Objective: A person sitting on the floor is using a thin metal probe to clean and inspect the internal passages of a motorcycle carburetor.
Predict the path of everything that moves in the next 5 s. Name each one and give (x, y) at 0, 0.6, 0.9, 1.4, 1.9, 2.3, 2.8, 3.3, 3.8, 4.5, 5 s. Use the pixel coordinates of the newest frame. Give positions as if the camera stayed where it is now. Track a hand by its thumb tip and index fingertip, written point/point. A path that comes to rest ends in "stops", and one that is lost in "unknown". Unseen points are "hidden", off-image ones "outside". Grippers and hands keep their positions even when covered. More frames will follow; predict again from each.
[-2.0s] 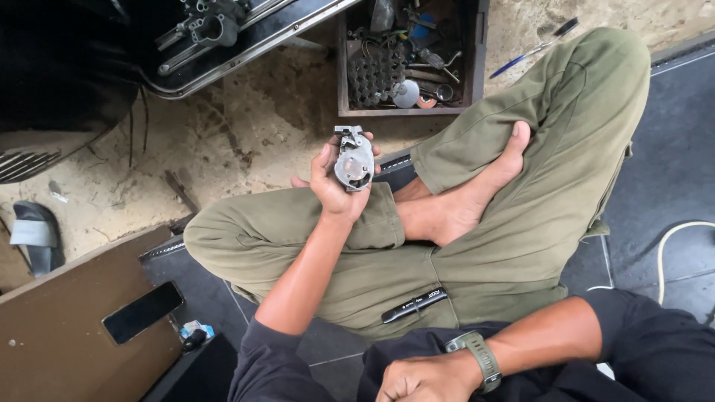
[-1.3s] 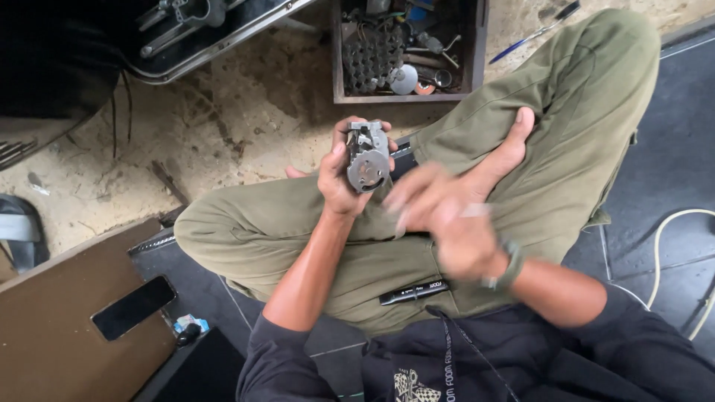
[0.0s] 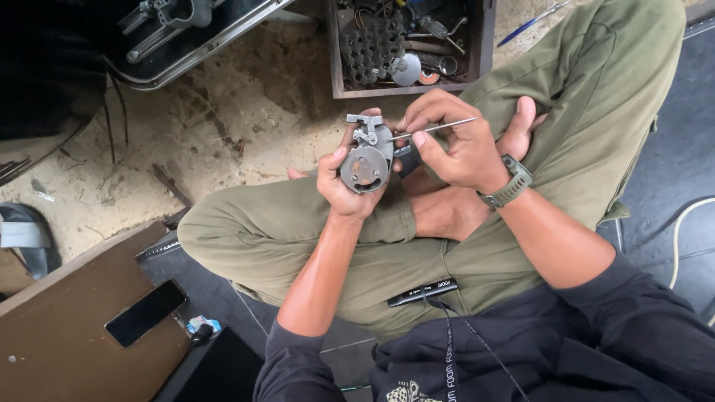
thin metal probe: (433, 128) (462, 109) (426, 134) (423, 130) (421, 133) (426, 134) (427, 129) (422, 122) (419, 127) (433, 129) (422, 128)
left hand: (337, 152)/(372, 108) (339, 149)/(369, 108) (340, 144)/(362, 97) (342, 137)/(363, 100) (348, 136)/(364, 100) (351, 137)/(366, 108) (340, 134)/(372, 116) (337, 136)/(374, 121) (340, 134)/(374, 128) (336, 132)/(375, 127) (339, 129)/(380, 125)
right hand: (413, 132)/(411, 131) (441, 109)/(439, 111) (409, 138)/(407, 136) (407, 132)/(405, 132) (406, 136)/(404, 137) (408, 136)/(404, 135) (410, 134)/(405, 133) (412, 121)/(408, 122) (406, 127)/(406, 129) (410, 135)/(415, 131) (407, 130)/(409, 129)

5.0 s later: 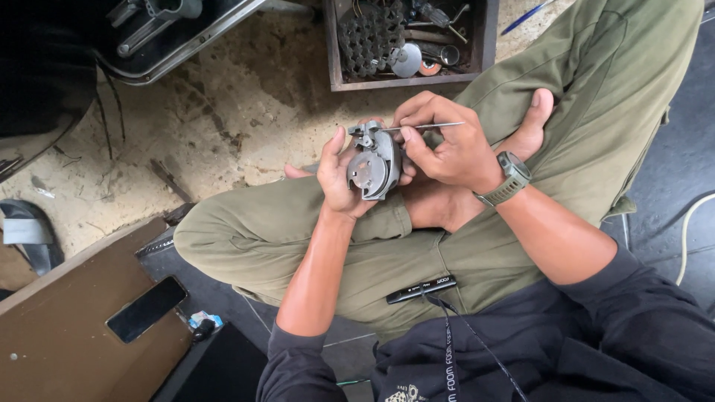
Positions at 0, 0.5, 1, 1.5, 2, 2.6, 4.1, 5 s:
left hand: (335, 126)/(377, 121) (336, 128)/(376, 123) (336, 134)/(379, 120) (338, 127)/(381, 119) (350, 134)/(372, 118) (355, 147)/(372, 115) (352, 152)/(375, 119) (353, 152)/(384, 119)

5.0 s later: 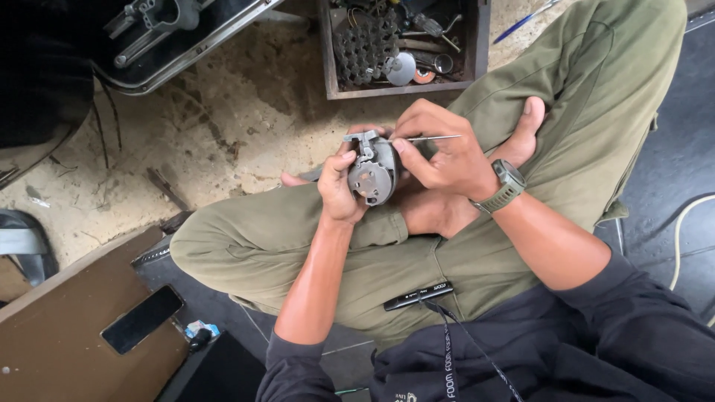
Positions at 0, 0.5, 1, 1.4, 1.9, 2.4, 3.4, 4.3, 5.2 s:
grey metal carburetor part with round disc: (372, 168) (373, 168) (373, 168) (370, 165) (374, 157) (368, 143) (370, 146) (364, 146) (358, 146)
thin metal probe: (420, 138) (418, 140) (416, 140) (412, 138) (437, 116) (422, 128) (404, 134) (403, 134) (414, 133)
left hand: (350, 161)/(380, 128) (349, 160)/(381, 130) (350, 157)/(376, 129) (336, 142)/(365, 121) (341, 151)/(364, 113) (358, 147)/(349, 101) (344, 147)/(347, 104) (341, 149)/(348, 108) (334, 146)/(338, 108)
right hand: (398, 141)/(397, 145) (397, 141)/(396, 145) (394, 139)/(391, 144) (390, 136)/(390, 138) (414, 121)/(415, 115) (412, 123)/(387, 112) (367, 180)/(376, 127) (366, 183)/(376, 130) (366, 182)/(395, 106)

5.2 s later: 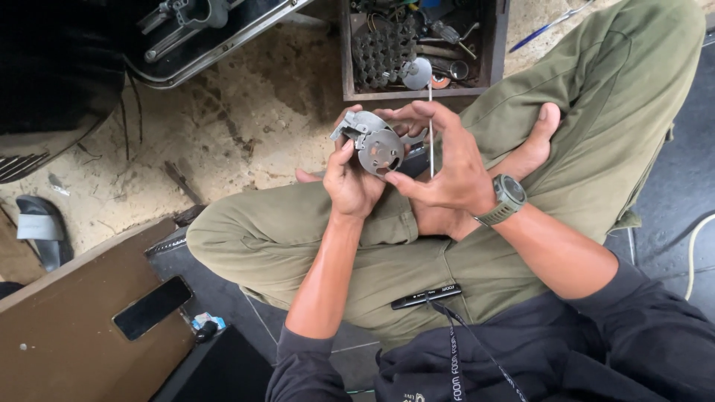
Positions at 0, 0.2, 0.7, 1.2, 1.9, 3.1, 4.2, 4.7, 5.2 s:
thin metal probe: (431, 130) (416, 138) stops
left hand: (350, 142)/(355, 105) (352, 143)/(357, 104) (354, 146)/(359, 104) (354, 147)/(359, 104) (352, 149)/(358, 108) (351, 149)/(357, 109) (353, 157)/(358, 110) (349, 150)/(358, 109) (354, 154)/(359, 108)
right hand: (380, 177)/(414, 102) (374, 184)/(390, 115) (377, 175)/(399, 116) (377, 175)/(397, 114) stops

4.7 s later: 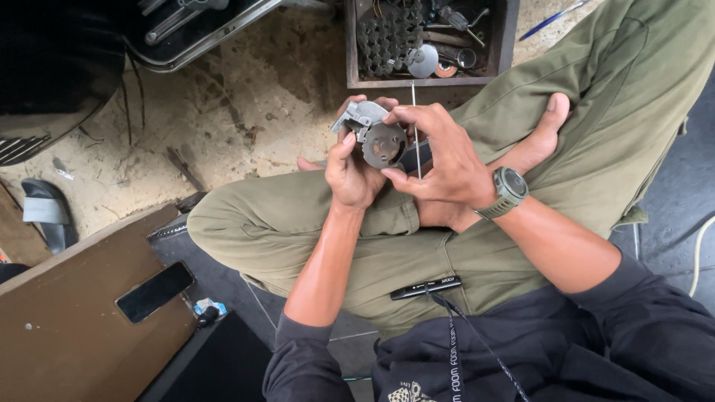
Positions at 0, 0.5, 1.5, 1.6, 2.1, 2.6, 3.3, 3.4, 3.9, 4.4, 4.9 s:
thin metal probe: (416, 128) (418, 128) (413, 129) (413, 130) (413, 130) (415, 130) (418, 136) (434, 121) (430, 101) (435, 96) (417, 111)
left hand: (350, 138)/(360, 95) (356, 141)/(362, 95) (351, 142)/(359, 94) (350, 141)/(359, 95) (347, 132)/(357, 97) (354, 144)/(358, 97) (345, 144)/(358, 97) (340, 141)/(353, 95) (344, 145)/(364, 93) (348, 146)/(370, 85) (328, 136)/(361, 89)
right hand: (382, 165)/(396, 105) (378, 166)/(395, 101) (381, 168)/(390, 106) (380, 168)/(390, 107) (378, 168)/(390, 110) (377, 166)/(394, 107) (373, 190)/(388, 117) (407, 199)/(401, 95) (454, 100)/(444, 76) (426, 112)/(472, 43) (428, 113)/(445, 98)

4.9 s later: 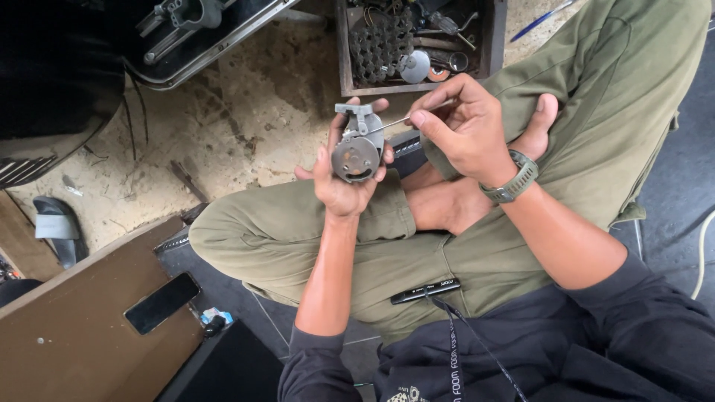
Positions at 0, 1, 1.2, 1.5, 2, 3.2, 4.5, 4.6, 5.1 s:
thin metal probe: (407, 118) (416, 130) (411, 132) (413, 131) (405, 135) (411, 134) (408, 144) (415, 133) (412, 141)
left hand: (322, 146)/(352, 99) (344, 146)/(347, 101) (322, 137)/(350, 100) (314, 133)/(351, 100) (307, 135)/(354, 104) (304, 137)/(353, 104) stops
right hand: (418, 120)/(433, 106) (413, 130)/(402, 126) (412, 132)/(398, 130) (413, 131)/(400, 127) (415, 134)/(399, 133) (416, 136)/(405, 135) (412, 146)/(402, 144) (418, 135)/(407, 135) (414, 146)/(404, 144)

